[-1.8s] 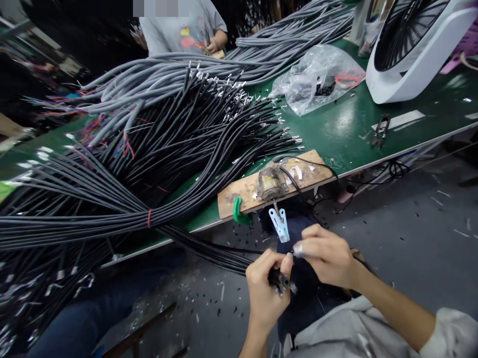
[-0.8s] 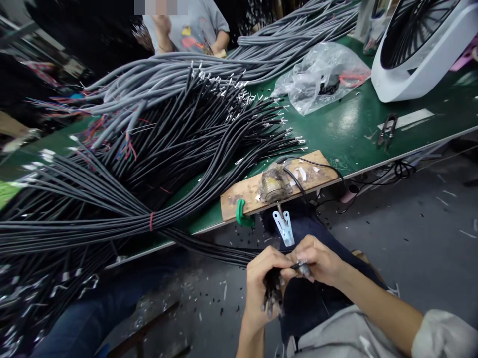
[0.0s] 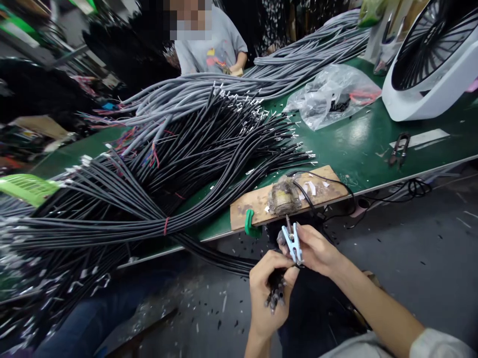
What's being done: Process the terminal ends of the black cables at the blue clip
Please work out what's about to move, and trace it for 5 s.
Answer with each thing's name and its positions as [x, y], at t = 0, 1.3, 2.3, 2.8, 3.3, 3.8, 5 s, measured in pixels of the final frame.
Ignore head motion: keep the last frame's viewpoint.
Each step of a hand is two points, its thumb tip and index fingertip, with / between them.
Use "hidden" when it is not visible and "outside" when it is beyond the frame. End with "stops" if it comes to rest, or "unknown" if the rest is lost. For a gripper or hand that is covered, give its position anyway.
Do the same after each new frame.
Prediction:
bundle of black cables: [228, 262] [230, 269] [232, 273] [230, 272] [231, 272] [232, 272] [230, 262]
left hand: [297, 269]/[297, 274] [299, 283]/[298, 285] [296, 291]/[302, 291] [290, 282]/[295, 287] [292, 279]/[296, 282] [293, 281]/[295, 299] [295, 270]/[295, 277]
right hand: [295, 225]/[283, 244] [306, 270]/[307, 288] [306, 281]/[305, 274] [307, 279]/[302, 283] [306, 267]/[303, 272] [299, 283]/[302, 296] [299, 224]/[286, 245]

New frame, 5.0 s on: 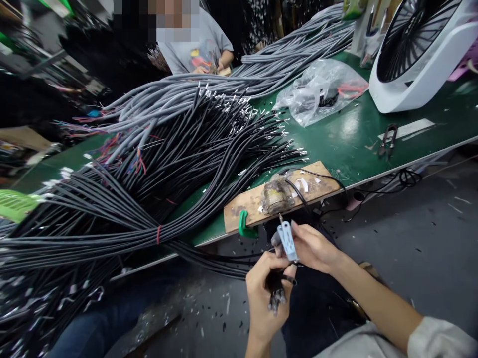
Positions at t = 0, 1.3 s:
left hand: [290, 268]/[291, 275] [299, 287]/[300, 295]
right hand: [292, 222]/[281, 244] [298, 263]/[308, 267]

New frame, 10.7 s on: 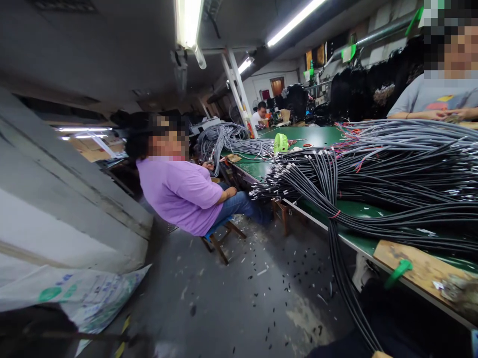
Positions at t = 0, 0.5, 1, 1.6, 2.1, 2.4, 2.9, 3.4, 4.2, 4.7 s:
bundle of black cables: hidden hidden [346, 288] [361, 289] [362, 283] [359, 281] [357, 282] [365, 280] [368, 278] [362, 275]
light blue clip: hidden outside outside outside outside outside outside outside outside [459, 357]

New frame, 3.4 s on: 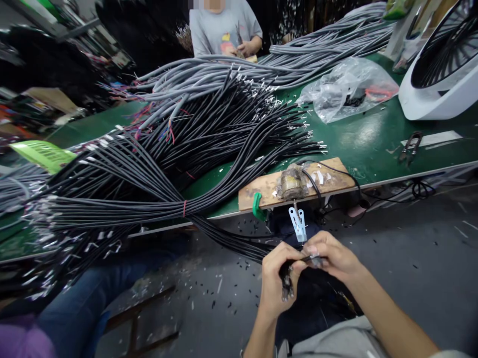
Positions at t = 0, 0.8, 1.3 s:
left hand: [304, 261]/[305, 266] [298, 249]/[301, 254] [300, 263]/[307, 266]
right hand: [305, 247]/[314, 263] [300, 205]/[287, 228] [321, 232]/[320, 239]

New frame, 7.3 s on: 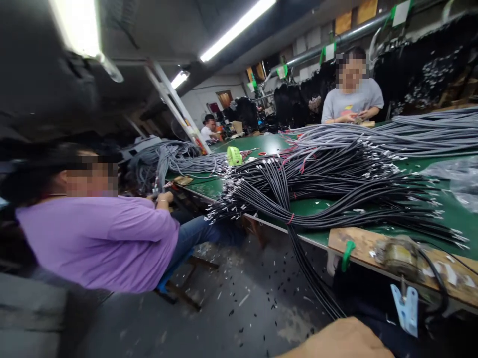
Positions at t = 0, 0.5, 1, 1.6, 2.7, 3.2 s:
bundle of black cables: [314, 278] [312, 283] [310, 289] [320, 287] [315, 285] [315, 284]

